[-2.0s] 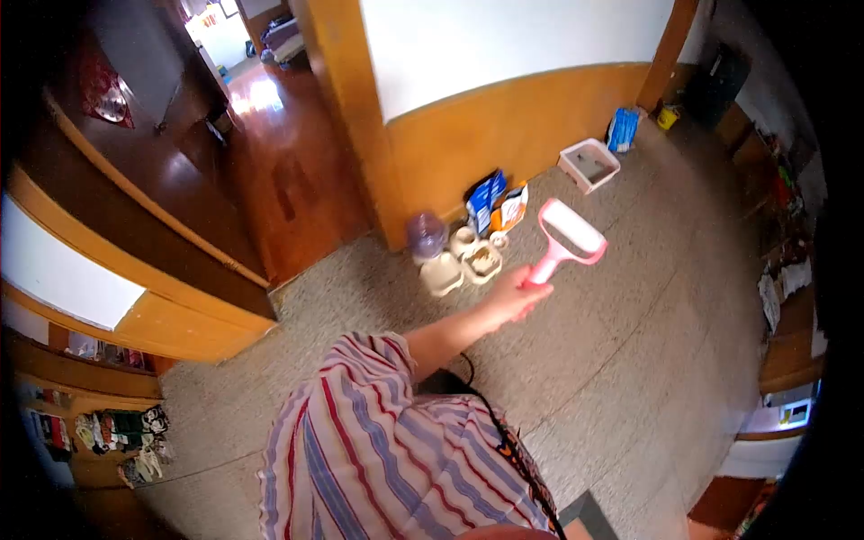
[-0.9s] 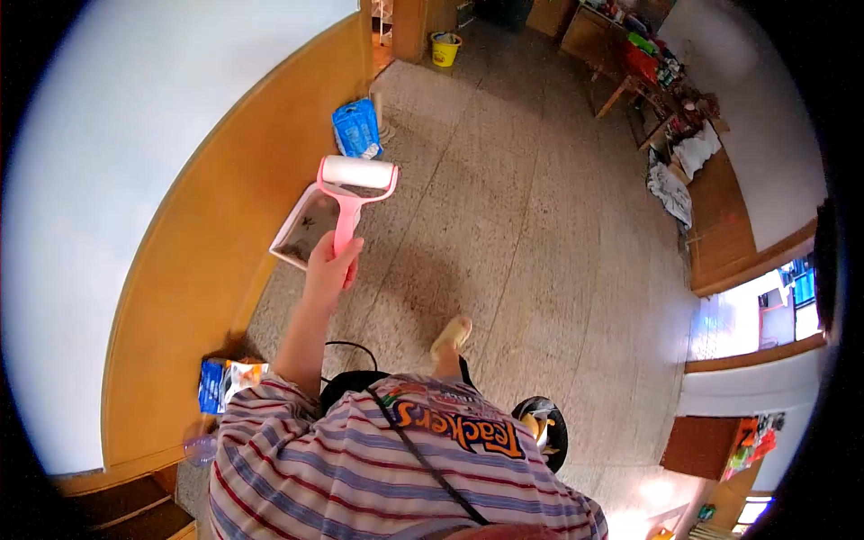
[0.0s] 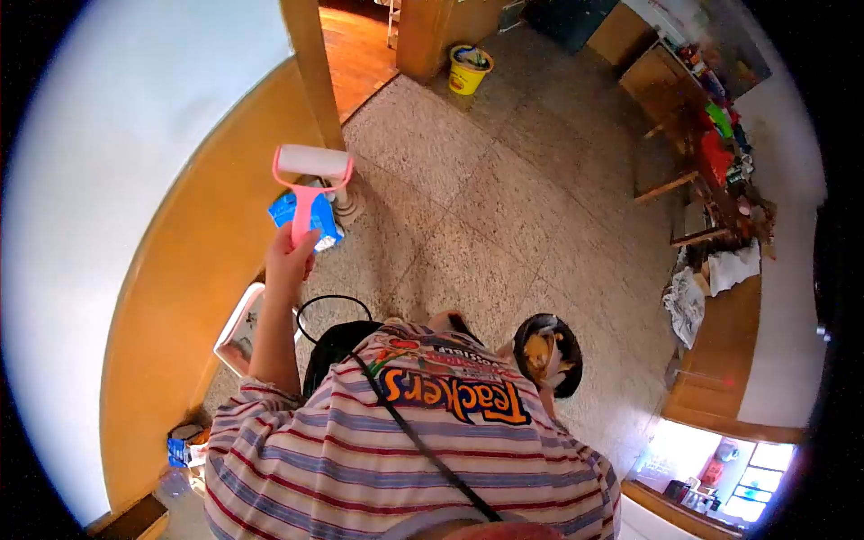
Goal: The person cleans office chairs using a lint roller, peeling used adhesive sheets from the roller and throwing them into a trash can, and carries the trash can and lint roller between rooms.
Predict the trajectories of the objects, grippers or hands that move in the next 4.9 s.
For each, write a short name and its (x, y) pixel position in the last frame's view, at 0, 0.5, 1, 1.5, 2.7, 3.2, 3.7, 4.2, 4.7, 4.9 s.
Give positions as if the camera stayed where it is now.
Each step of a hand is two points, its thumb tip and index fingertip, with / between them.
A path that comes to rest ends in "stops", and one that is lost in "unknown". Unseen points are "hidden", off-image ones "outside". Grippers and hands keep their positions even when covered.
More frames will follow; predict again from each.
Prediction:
pink lint roller: (311, 181) (371, 51) outside outside outside outside stops
trash can with black liner: (548, 356) (525, 173) (427, 58) (357, 22) outside outside outside stops
left hand: (315, 232)/(310, 238) (383, 77)/(378, 83) (360, 12)/(355, 17) outside outside outside stops
right hand: (524, 386)/(535, 382) (533, 195)/(536, 201) (441, 67)/(446, 72) (373, 25)/(375, 29) outside outside outside stops

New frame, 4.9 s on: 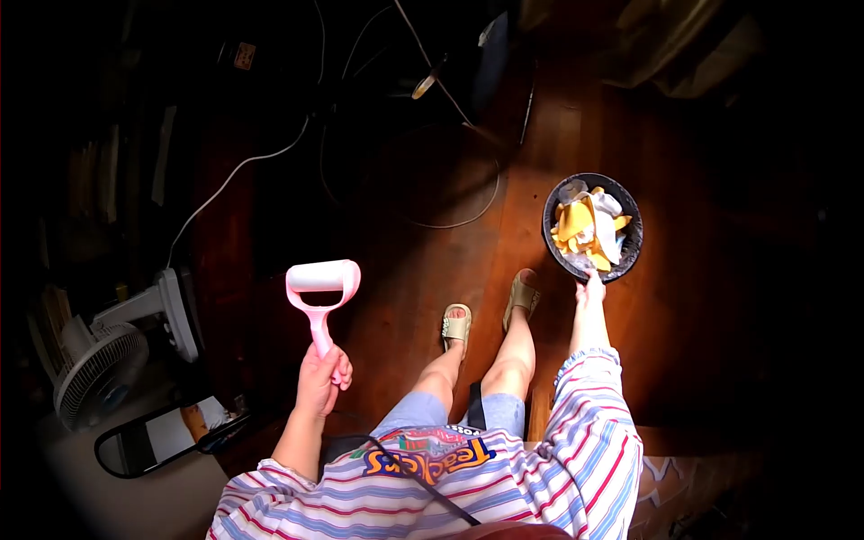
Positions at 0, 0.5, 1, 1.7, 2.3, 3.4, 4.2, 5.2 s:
pink lint roller: (321, 296) (341, 259) (330, 207) outside hidden hidden hidden (295, 3)
trash can with black liner: (591, 228) (589, 243) (561, 260) stops
black power strip with white plug: hidden hidden hidden (177, 45) (301, 52) (189, 115) (166, 193) (167, 204)
left hand: (333, 349)/(333, 355) (350, 313)/(348, 323) (340, 285)/(338, 285) (239, 166)/(245, 150) (318, 82)/(302, 57) (214, 136)/(200, 121) (186, 195)/(186, 210) (286, 130)/(291, 118)
right hand: (584, 269)/(593, 265) (588, 279)/(592, 277) (483, 260)/(484, 254) (177, 52)/(193, 38) unknown

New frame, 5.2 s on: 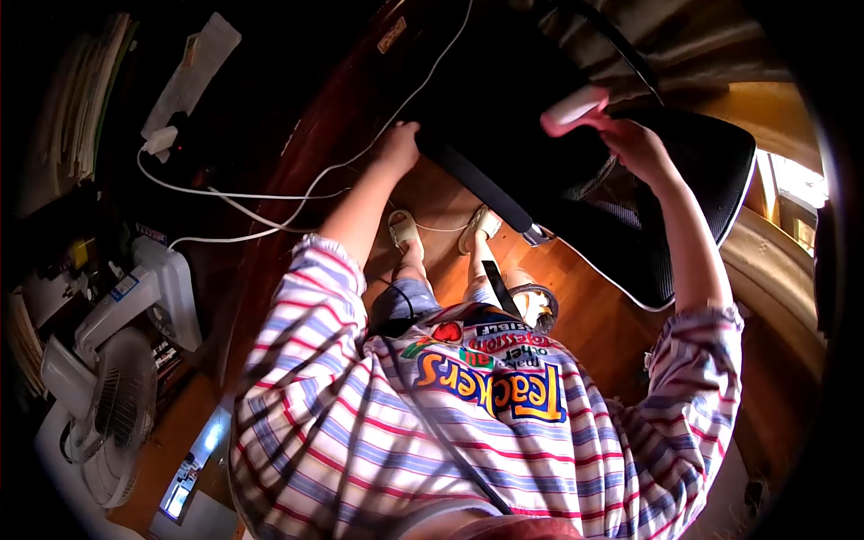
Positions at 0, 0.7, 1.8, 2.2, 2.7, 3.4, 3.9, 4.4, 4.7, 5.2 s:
pink lint roller: (581, 115) (431, 75) (451, 120) (522, 170) (471, 76) (494, 77) (478, 58) (538, 99) (523, 79) (569, 67)
left hand: (407, 138)/(414, 126) (379, 42)/(378, 3) (475, 145)/(469, 158) (480, 141)/(471, 155) (482, 143)/(474, 155) (499, 152)/(477, 162) (518, 199)/(498, 208) (512, 195)/(498, 199) (513, 194)/(502, 198) (510, 199)/(497, 206)
right hand: (604, 132)/(605, 133) (446, 89)/(445, 80) (468, 137)/(461, 126) (527, 175)/(520, 164) (487, 94)/(484, 83) (508, 92)/(506, 83) (495, 72)/(492, 61) (551, 113)/(546, 103) (531, 97)/(531, 82) (571, 81)/(577, 78)

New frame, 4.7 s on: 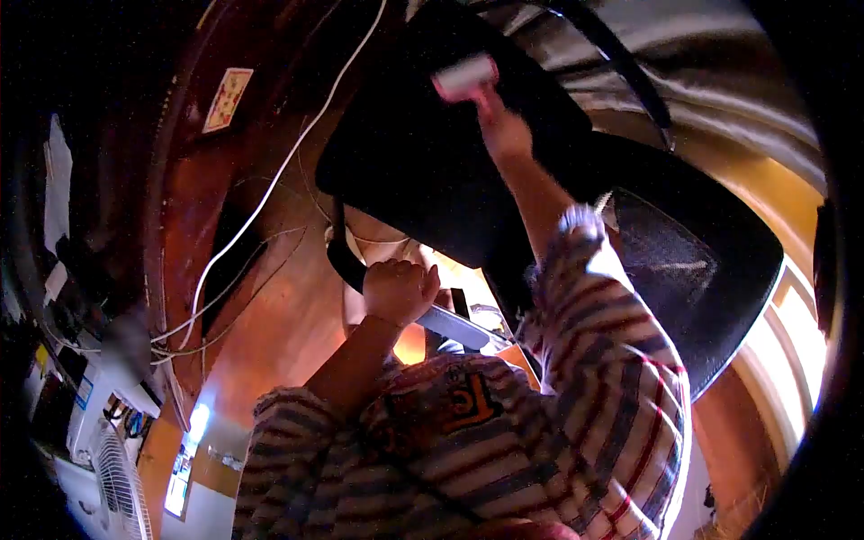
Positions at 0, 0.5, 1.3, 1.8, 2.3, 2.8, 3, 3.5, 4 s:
pink lint roller: (470, 82) (541, 65) (531, 188) (555, 171) (535, 121) (488, 208) (507, 62) (478, 91) (460, 171)
right hand: (479, 110)/(482, 87) (541, 87)/(551, 80) (534, 196)/(539, 194) (555, 186)/(557, 184) (541, 140)/(538, 141) (498, 210)/(508, 195) (515, 84)/(524, 76) (488, 115)/(496, 103) (474, 191)/(479, 169)

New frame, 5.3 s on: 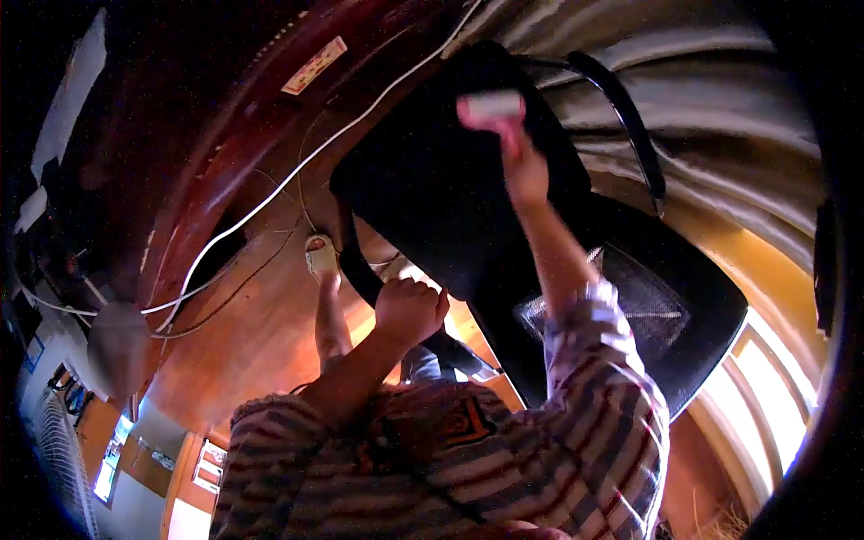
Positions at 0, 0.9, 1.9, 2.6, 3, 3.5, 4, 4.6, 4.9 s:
pink lint roller: (495, 115) (521, 138) (548, 305) (505, 351) (494, 394) (483, 382) (474, 370) (481, 377) (482, 376)
left hand: (442, 292)/(427, 302) (443, 292)/(426, 300) (459, 300)/(445, 299) (504, 372)/(501, 366) (484, 411)/(470, 409) (481, 419)/(457, 410) (471, 422)/(457, 400) (475, 419)/(463, 405) (477, 417)/(465, 400)
right hand: (503, 143)/(512, 124) (518, 158)/(527, 150) (538, 328)/(525, 351) (433, 410)/(463, 378) (529, 404)/(552, 389) (523, 379)/(561, 356) (529, 362)/(530, 330) (523, 377)/(526, 342) (527, 368)/(510, 353)

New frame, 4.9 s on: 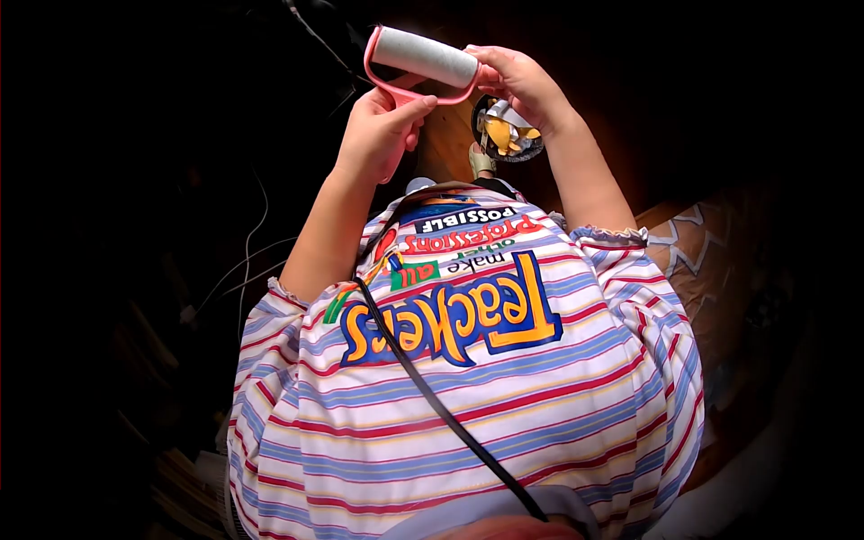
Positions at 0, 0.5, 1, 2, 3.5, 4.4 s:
pink lint roller: (420, 72) (413, 74) (410, 76) (420, 87) (428, 90) (430, 93)
left hand: (435, 98)/(425, 99) (433, 97)/(423, 109) (429, 99)/(419, 107) (437, 112)/(432, 97) (441, 118)/(438, 105) (441, 122)/(437, 109)
right hand: (474, 49)/(463, 58) (459, 66)/(469, 29) (472, 56)/(464, 41) (471, 83)/(463, 70) (476, 101)/(467, 78) (486, 101)/(469, 80)

